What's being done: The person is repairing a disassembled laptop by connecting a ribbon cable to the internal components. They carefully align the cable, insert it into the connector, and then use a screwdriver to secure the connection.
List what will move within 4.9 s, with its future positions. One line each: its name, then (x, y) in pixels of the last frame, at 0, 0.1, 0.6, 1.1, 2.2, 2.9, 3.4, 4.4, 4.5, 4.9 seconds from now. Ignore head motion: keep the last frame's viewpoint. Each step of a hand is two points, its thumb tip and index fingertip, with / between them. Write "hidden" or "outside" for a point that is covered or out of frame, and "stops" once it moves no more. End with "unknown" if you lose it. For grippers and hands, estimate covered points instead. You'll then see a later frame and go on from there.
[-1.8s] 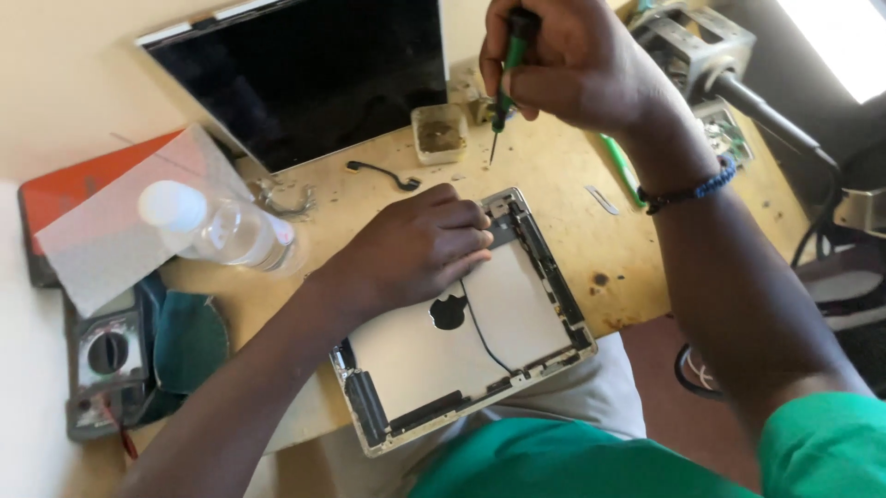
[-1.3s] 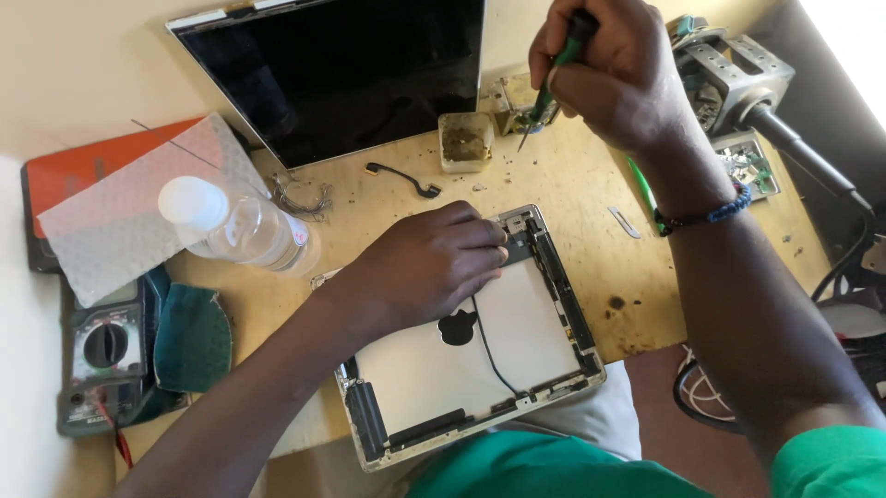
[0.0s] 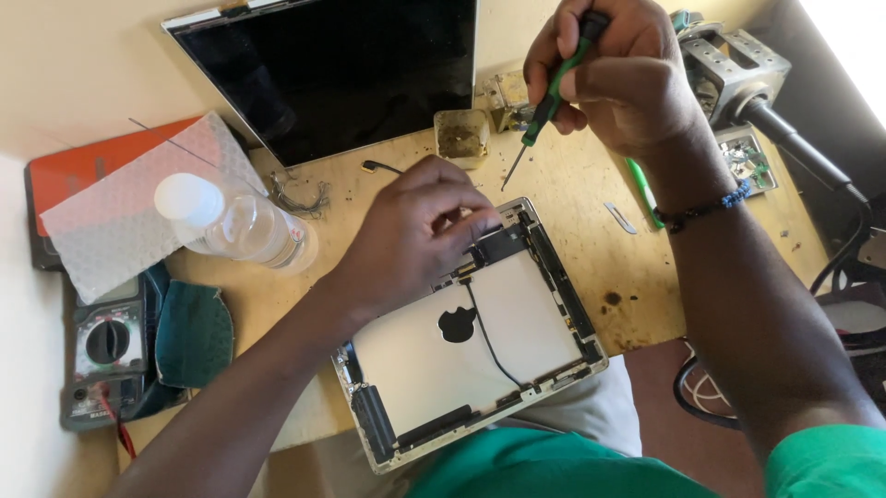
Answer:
green and black screwdriver: (550, 100) (544, 104) (521, 103) (521, 96) (507, 98) (515, 96) (562, 139) (537, 174) stops
left hand: (495, 223)/(493, 211) (481, 208)/(478, 193) (470, 189)/(466, 174) (457, 176)/(457, 172) (447, 170)/(435, 159) (444, 169)/(432, 153) (509, 264)/(508, 238) (504, 292)/(509, 260) (505, 294)/(508, 260) (502, 282)/(507, 264)
right hand: (576, 97)/(574, 54) (568, 99)/(567, 54) (543, 88)/(552, 51) (551, 77)/(557, 44) (528, 84)/(551, 58) (537, 82)/(557, 54) (584, 131)/(578, 108) (545, 170)/(540, 156) (541, 168)/(539, 157) (538, 169)/(533, 158)

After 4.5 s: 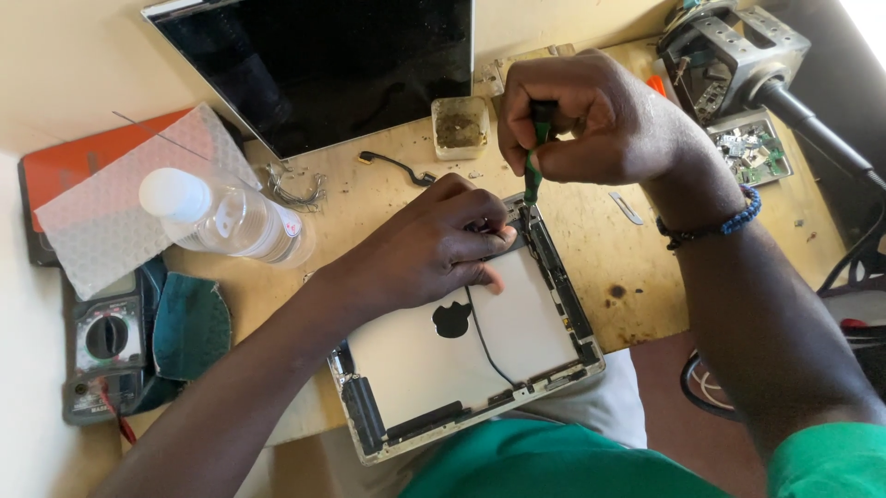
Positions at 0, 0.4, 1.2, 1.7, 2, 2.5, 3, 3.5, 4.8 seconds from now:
green and black screwdriver: (534, 163) (532, 166) (528, 170) (529, 169) (534, 167) (542, 163) (523, 173) (545, 182) (538, 204)
left hand: (504, 287)/(506, 252) (501, 275)/(506, 256) (504, 281)/(505, 256) (498, 288)/(513, 255) (497, 289)/(509, 256) (506, 250)/(509, 244) stops
right hand: (539, 157)/(536, 145) (536, 158)/(530, 146) (537, 163)/(524, 154) (532, 177)/(521, 190) (535, 174)/(528, 188) (544, 153)/(548, 141) (521, 167)/(526, 159) (548, 188)/(552, 172) (548, 214)/(528, 193)

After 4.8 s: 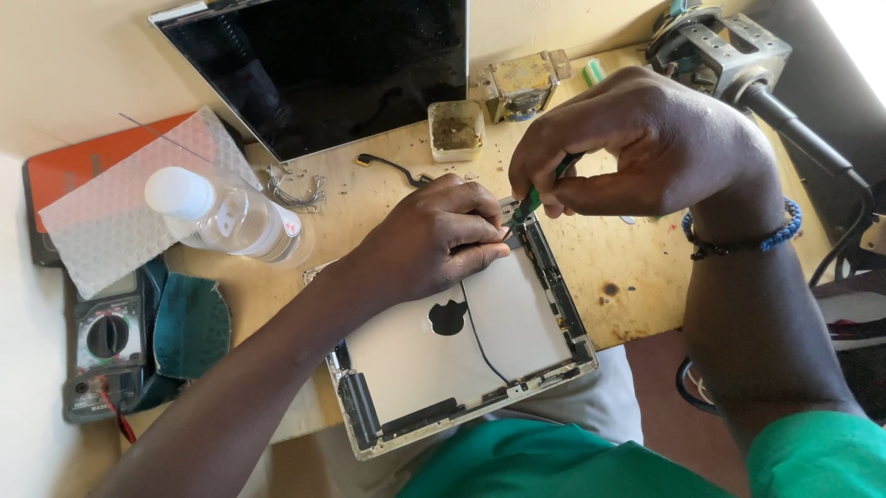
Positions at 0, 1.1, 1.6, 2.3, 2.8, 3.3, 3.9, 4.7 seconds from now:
green and black screwdriver: (532, 199) (544, 190) (540, 189) (535, 188) (536, 188) (534, 188) (539, 182) (537, 192)
right hand: (541, 209)/(522, 189) (547, 178)/(535, 181) (537, 184)/(530, 186) (525, 175)/(535, 189) (538, 187)/(520, 206) (510, 183)/(546, 187) (507, 190)/(523, 183) (528, 212)/(504, 190)

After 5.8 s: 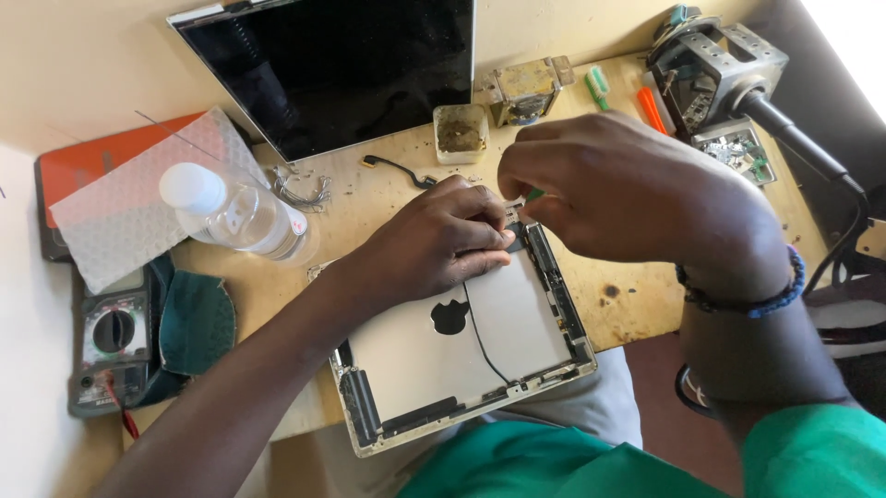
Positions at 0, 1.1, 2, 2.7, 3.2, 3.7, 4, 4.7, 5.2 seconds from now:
green and black screwdriver: (533, 196) (532, 160) (565, 130) (584, 92) (571, 89) (566, 93) (552, 90) (528, 90) (528, 91)
left hand: (509, 263)/(506, 248) (504, 257)/(509, 243) (437, 178)/(445, 161) (411, 174)/(404, 179) (346, 128)/(356, 128) (347, 134)/(359, 126) (340, 134)/(354, 124) (358, 179)/(382, 164) (352, 191)/(381, 178)
right hand: (534, 204)/(521, 203) (523, 175)/(490, 151) (517, 94)/(498, 77) (550, 7)/(548, 22) outside/(553, 7) outside outside (530, 18)/(538, 11) (529, 17)/(538, 13)

